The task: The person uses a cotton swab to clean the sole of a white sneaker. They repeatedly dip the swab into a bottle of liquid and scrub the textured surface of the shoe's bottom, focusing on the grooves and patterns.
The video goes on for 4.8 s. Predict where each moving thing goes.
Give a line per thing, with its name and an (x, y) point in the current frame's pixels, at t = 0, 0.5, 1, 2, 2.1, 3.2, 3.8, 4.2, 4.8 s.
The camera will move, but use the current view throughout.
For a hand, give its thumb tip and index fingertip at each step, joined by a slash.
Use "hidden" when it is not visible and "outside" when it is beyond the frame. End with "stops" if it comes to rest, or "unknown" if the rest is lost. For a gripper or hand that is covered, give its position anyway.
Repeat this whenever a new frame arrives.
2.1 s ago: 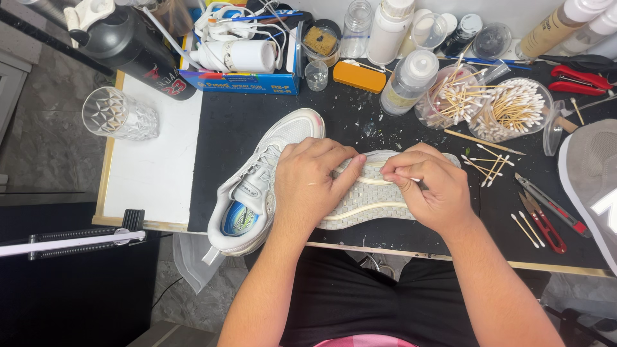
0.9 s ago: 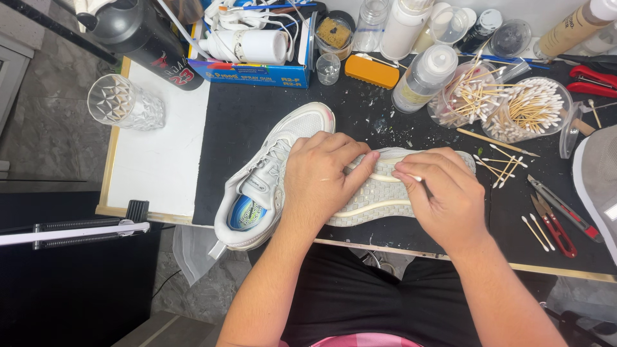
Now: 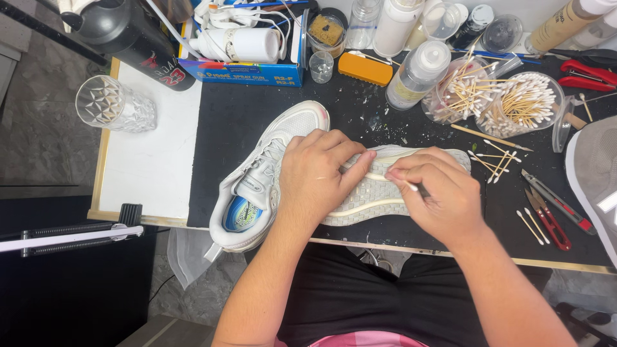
wooden cotton swab: (404, 181) (399, 174) (419, 173) (420, 175) (427, 171) (413, 185) (405, 188) (414, 188) (410, 184)
right hand: (393, 175)/(399, 177) (392, 166)/(397, 169) (406, 173)/(409, 172) (399, 175)/(406, 172) (404, 169)/(415, 165) (409, 181)/(413, 175) (401, 185)/(405, 179) (412, 189)/(410, 181) (402, 186)/(405, 178)

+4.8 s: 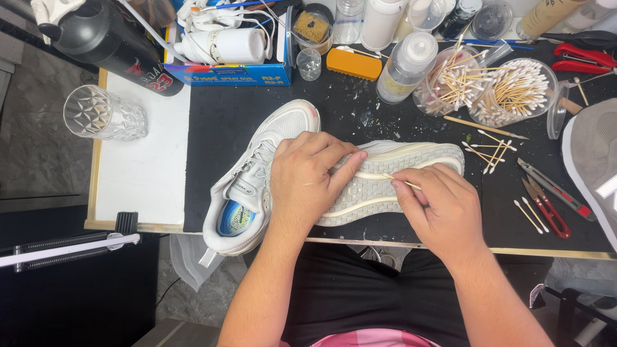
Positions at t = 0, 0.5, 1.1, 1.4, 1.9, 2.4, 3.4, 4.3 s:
wooden cotton swab: (403, 181) (396, 179) (451, 89) hidden hidden hidden hidden hidden
wooden cotton swab: hidden hidden hidden hidden (483, 152) (452, 57) (411, 161) (393, 168)
right hand: (395, 184)/(398, 175) (387, 181)/(391, 175) (456, 91)/(452, 84) (487, 128)/(494, 124) (481, 158)/(489, 154) (452, 59)/(454, 59) (395, 167)/(402, 160) (383, 168)/(383, 163)

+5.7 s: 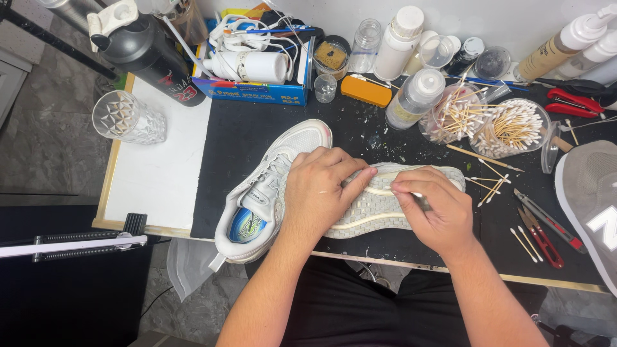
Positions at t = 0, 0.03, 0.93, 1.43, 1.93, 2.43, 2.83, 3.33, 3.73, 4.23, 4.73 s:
wooden cotton swab: (409, 192) (408, 193) (408, 193) (410, 189) (467, 70) (458, 93) (415, 174) (404, 187) (400, 182) (397, 191) (394, 188)
left hand: (374, 173)/(364, 169) (374, 173)/(363, 169) (376, 171)/(364, 168) (376, 171)/(365, 167) (376, 171)/(367, 168) (360, 157)/(360, 157) stops
right hand: (394, 190)/(398, 188) (394, 190)/(398, 187) (396, 188)/(399, 187) (398, 189)/(403, 186) (450, 72)/(457, 70) (443, 102)/(445, 96) (403, 180)/(403, 174) (392, 187)/(393, 182) (393, 182)/(393, 177) (389, 190)/(388, 182) (390, 190)/(388, 183)

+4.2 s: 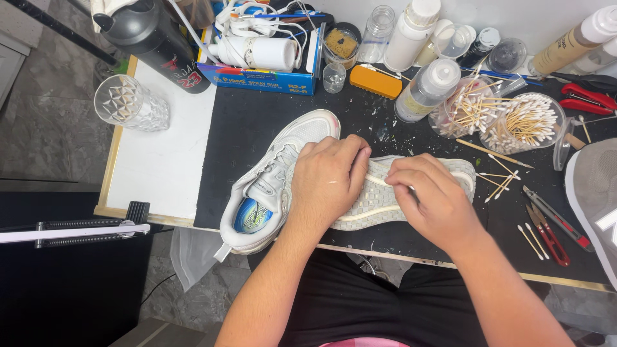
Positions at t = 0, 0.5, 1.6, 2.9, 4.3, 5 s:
wooden cotton swab: (403, 185) (400, 182) (404, 184) (442, 164) (408, 159) (407, 161)
left hand: (368, 152)/(363, 153) (368, 152)/(363, 153) (368, 153)/(361, 157) (403, 274)/(421, 257) (358, 183)/(354, 151) (358, 183)/(356, 151)
right hand: (395, 183)/(394, 176) (396, 184)/(395, 177) (398, 181)/(398, 177) (424, 169)/(434, 161) (396, 166)/(396, 161) (395, 167)/(395, 165)

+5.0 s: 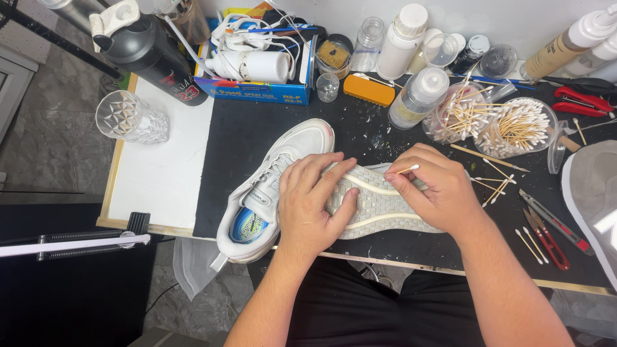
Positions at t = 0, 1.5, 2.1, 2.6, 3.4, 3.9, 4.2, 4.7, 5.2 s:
white sneaker with gray textured sole: (379, 200) (378, 201) (378, 200) (375, 208) (380, 192) (381, 215) (395, 244) (395, 256) (423, 261)
wooden cotton swab: (403, 171) (399, 175) (395, 183) (407, 174) (442, 177) (415, 193) (427, 222) (439, 232) (459, 250)
left hand: (355, 194)/(352, 162) (355, 194)/(353, 165) (354, 193)/(354, 164) (354, 197)/(352, 169) (368, 208)/(345, 154) (374, 251)/(362, 178) (382, 283)/(373, 204) (396, 278)/(372, 226) (439, 293)/(421, 238)
right hand: (391, 177)/(391, 175) (388, 178)/(388, 176) (383, 185)/(382, 181) (393, 179)/(393, 176) (431, 172)/(425, 168) (403, 197)/(401, 193) (415, 226)/(413, 220) (420, 237)/(421, 232) (446, 253)/(449, 246)

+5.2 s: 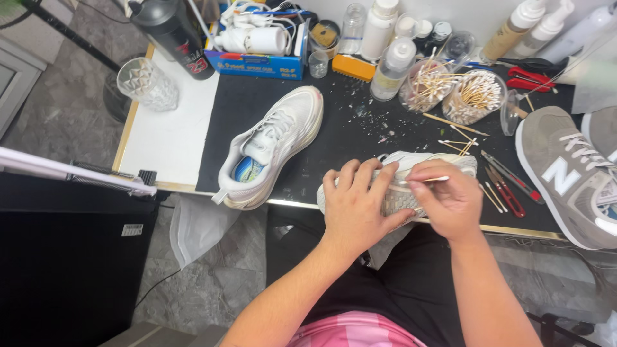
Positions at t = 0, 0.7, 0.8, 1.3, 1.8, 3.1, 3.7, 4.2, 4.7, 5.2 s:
white sneaker with gray textured sole: (397, 189) (406, 177) (406, 176) (406, 176) (408, 171) (407, 168) (407, 168) (407, 169) (411, 171) (401, 173)
wooden cotton swab: (426, 179) (423, 164) (422, 166) (418, 160) (418, 150) (425, 149) (421, 152) (431, 149) (487, 112) (450, 117)
left hand: (410, 213)/(393, 163) (412, 196)/(391, 145) (412, 194)/(392, 144) (413, 192)/(393, 139) (400, 176)/(382, 129) (391, 161)/(367, 140) (392, 160)/(367, 141) (388, 162)/(367, 138) (386, 164)/(379, 138) (364, 217)/(337, 141)
right hand: (416, 185)/(418, 176) (412, 167)/(414, 162) (411, 168)/(412, 162) (409, 163)/(411, 158) (410, 155)/(411, 149) (415, 151)/(414, 147) (414, 152)/(413, 147) (420, 152)/(421, 147) (469, 116)/(476, 111) (443, 117)/(444, 117)

